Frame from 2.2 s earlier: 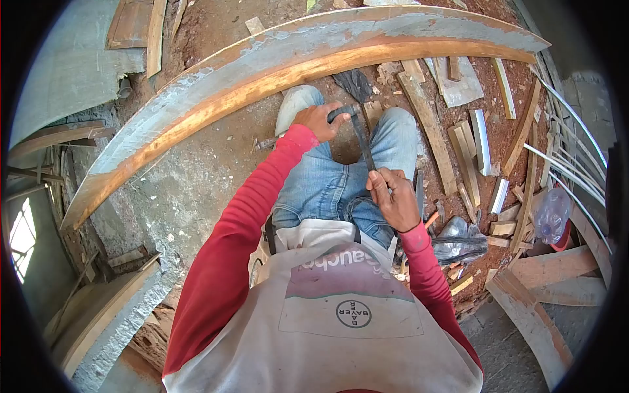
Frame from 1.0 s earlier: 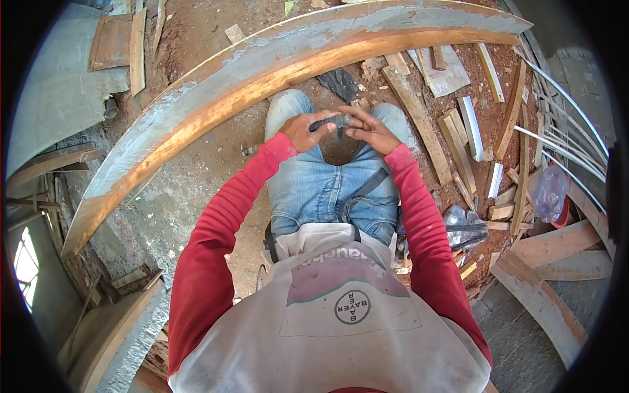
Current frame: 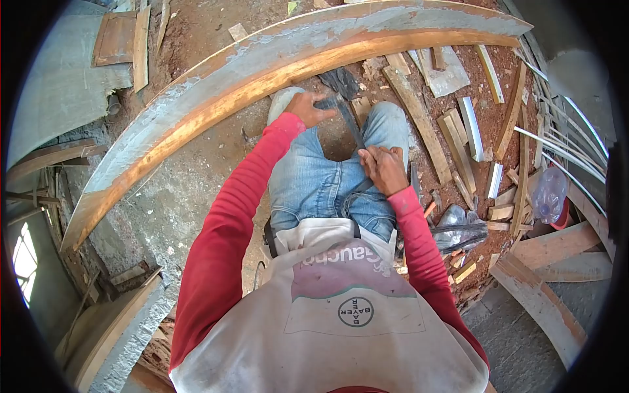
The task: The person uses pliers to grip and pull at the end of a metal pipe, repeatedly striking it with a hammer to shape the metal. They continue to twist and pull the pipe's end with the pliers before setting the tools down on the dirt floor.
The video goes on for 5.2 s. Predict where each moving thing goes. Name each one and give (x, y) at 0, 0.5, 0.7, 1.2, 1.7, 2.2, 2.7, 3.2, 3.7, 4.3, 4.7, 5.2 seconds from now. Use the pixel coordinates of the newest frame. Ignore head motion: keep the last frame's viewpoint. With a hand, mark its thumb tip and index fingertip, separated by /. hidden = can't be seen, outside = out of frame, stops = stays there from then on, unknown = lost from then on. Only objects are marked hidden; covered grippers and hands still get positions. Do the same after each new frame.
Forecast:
claw hammer with black grip: (293, 115) (294, 126) (290, 129) (301, 138) (302, 135) (297, 125) (298, 124) (296, 137) (294, 148) (314, 163) (311, 166) (311, 173)
black rubber strip: (351, 124) (344, 137) (339, 126) (354, 115) (352, 126) (343, 120) (347, 119) (347, 108) (358, 151) (365, 161) (359, 138) (362, 143)
left hand: (337, 115)/(324, 99) (339, 119)/(330, 110) (335, 124)/(323, 119) (340, 139)/(337, 121) (345, 136)/(354, 119) (336, 118)/(340, 104) (326, 115)/(330, 104) (313, 116)/(319, 102) (328, 130)/(328, 127) (354, 150)/(344, 138) (356, 156)/(345, 142) (359, 170)/(351, 154)
right hand: (361, 155)/(366, 163) (344, 162)/(347, 178) (326, 110)/(330, 131) (356, 88)/(352, 96) (351, 103)/(345, 108) (346, 130)/(346, 135) (362, 129)/(365, 130) (371, 119)/(375, 112) (389, 195)/(394, 197) (376, 183)/(378, 192) (356, 104)/(358, 128) (349, 101)/(350, 112)

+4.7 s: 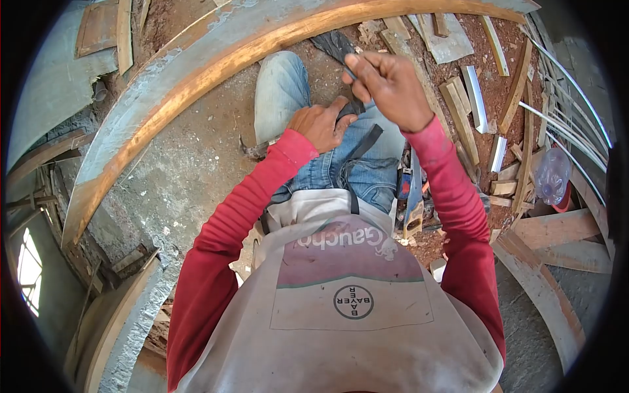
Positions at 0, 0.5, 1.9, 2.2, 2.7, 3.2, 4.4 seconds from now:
claw hammer with black grip: (303, 133) (303, 140) (292, 117) (291, 116) (297, 112) (310, 116) (301, 139)
black rubber strip: (355, 100) (358, 107) (342, 107) (337, 104) (322, 95) (338, 105) (347, 115)
left hand: (352, 120)/(340, 106) (355, 135)/(347, 118) (330, 106)/(329, 93) (328, 101)/(329, 87) (317, 98)/(320, 87) (328, 103)/(331, 94) (348, 127)/(338, 112)
right hand: (350, 60)/(353, 87) (344, 63)/(345, 74) (353, 121)/(355, 131) (344, 119)/(351, 133) (330, 114)/(332, 106) (345, 118)/(344, 127) (359, 122)/(361, 139)

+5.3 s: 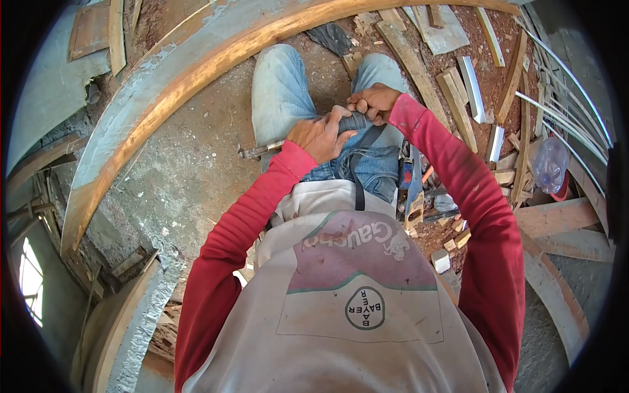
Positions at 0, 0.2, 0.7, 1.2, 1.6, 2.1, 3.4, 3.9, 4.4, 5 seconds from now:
claw hammer with black grip: (303, 138) (305, 140) (306, 140) (304, 105) (312, 107) (321, 115) (341, 148) (353, 160) (358, 170) (328, 146)
black rubber strip: (358, 120) (362, 131) (361, 126) (342, 86) (347, 90) (353, 98) (378, 129) (386, 147) (389, 162) (357, 92)
left hand: (352, 133)/(341, 115) (356, 141)/(353, 118) (356, 143)/(365, 122) (335, 89)/(337, 85) (343, 98)/(346, 93) (353, 108)/(353, 102) (379, 139)/(380, 123) (388, 156)/(386, 141) (391, 171)/(392, 152) (357, 95)/(353, 95)
right hand: (351, 97)/(348, 105) (354, 108)/(355, 114) (365, 121)/(366, 125) (345, 97)/(345, 88) (360, 101)/(355, 111) (371, 111)/(364, 116) (390, 133)/(378, 147) (402, 152)/(386, 164) (405, 166)/(388, 178) (443, 202)/(440, 198)

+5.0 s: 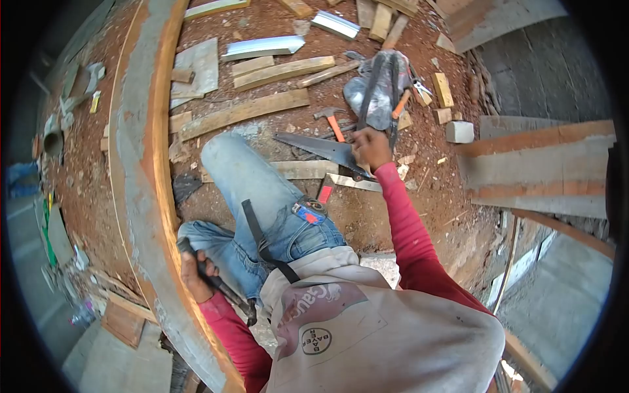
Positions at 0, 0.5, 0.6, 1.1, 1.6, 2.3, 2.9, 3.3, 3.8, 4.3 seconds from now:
claw hammer with black grip: (216, 282) (208, 295) (208, 295) (191, 313) (186, 287) (168, 292) (175, 291) (194, 281) (186, 298) (172, 313)
black rubber strip: (186, 249) (164, 271) (164, 271) (147, 298) (139, 264) (131, 270) (147, 267) (155, 272) (166, 278) (139, 288)
left hand: (184, 255)/(191, 247) (162, 280)/(162, 264) (161, 280)/(162, 264) (146, 305)/(146, 290) (138, 275)/(142, 249) (131, 286)/(129, 255) (148, 281)/(148, 253) (172, 266)/(169, 239) (166, 291)/(160, 260) (141, 305)/(139, 271)
right hand: (360, 136)/(356, 138) (387, 170)/(388, 171) (386, 174)/(387, 174) (431, 248)/(428, 247) (442, 111)/(433, 107) (206, 223)/(206, 228) (176, 238)/(163, 220) (121, 250)/(131, 227) (103, 203)/(126, 212) (152, 279)/(165, 278)

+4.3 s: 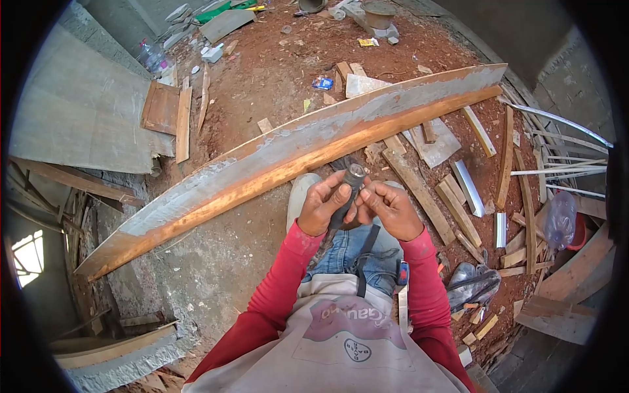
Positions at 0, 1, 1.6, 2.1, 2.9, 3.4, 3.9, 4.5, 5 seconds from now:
claw hammer with black grip: (334, 218) (336, 224) (340, 226) (347, 232) (339, 226) (341, 237) (349, 241) (353, 236) (352, 236)
black rubber strip: (353, 180) (351, 192) (353, 198) (352, 200) (352, 198) (360, 214) (374, 221) stops
thin piece of tie wire: (367, 183) (358, 175) (357, 180) (365, 191) (376, 206) (367, 204) (375, 210) (375, 212) (384, 213)
left hand: (345, 186)/(360, 175) (339, 200)/(358, 180) (344, 206)/(363, 193) (345, 210)/(359, 200) (348, 204)/(358, 194) (352, 219)/(364, 209) (365, 226)/(376, 221) stops
right hand: (365, 194)/(361, 204) (363, 172)/(356, 165) (362, 178)/(355, 172) (359, 180)/(357, 184) (371, 209)/(365, 207) (365, 206)/(355, 202) (379, 204)/(366, 209) (370, 229)/(369, 215) (376, 228)/(372, 208)

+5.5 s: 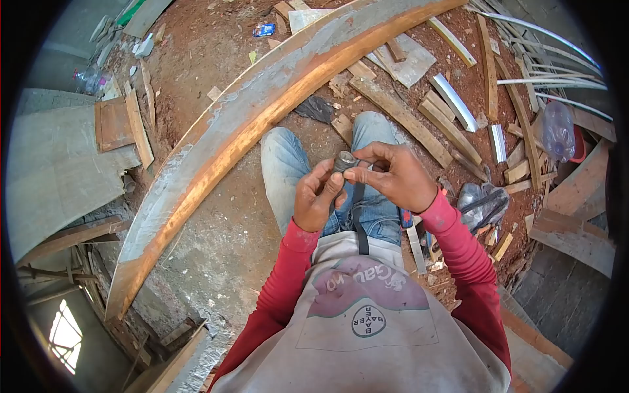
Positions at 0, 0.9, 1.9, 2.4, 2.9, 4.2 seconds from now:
claw hammer with black grip: (331, 192) (329, 193) (317, 190) (317, 188) (327, 190) (330, 186)
black rubber strip: (343, 164) (337, 166) (323, 161) (324, 160) (341, 162) (342, 158)
thin piece of tie wire: (359, 163) (348, 165) (335, 163) (333, 161) (352, 164) (366, 167)
left hand: (341, 175)/(349, 161) (332, 174)/(340, 160) (320, 169)/(327, 152) (321, 167)/(325, 149) (338, 168)/(339, 151) (345, 163)/(345, 150)
right hand: (352, 176)/(357, 159) (352, 169)/(354, 168) (346, 167)/(343, 161) (342, 169)/(344, 156) (362, 175)/(363, 171) (369, 173)/(368, 177)

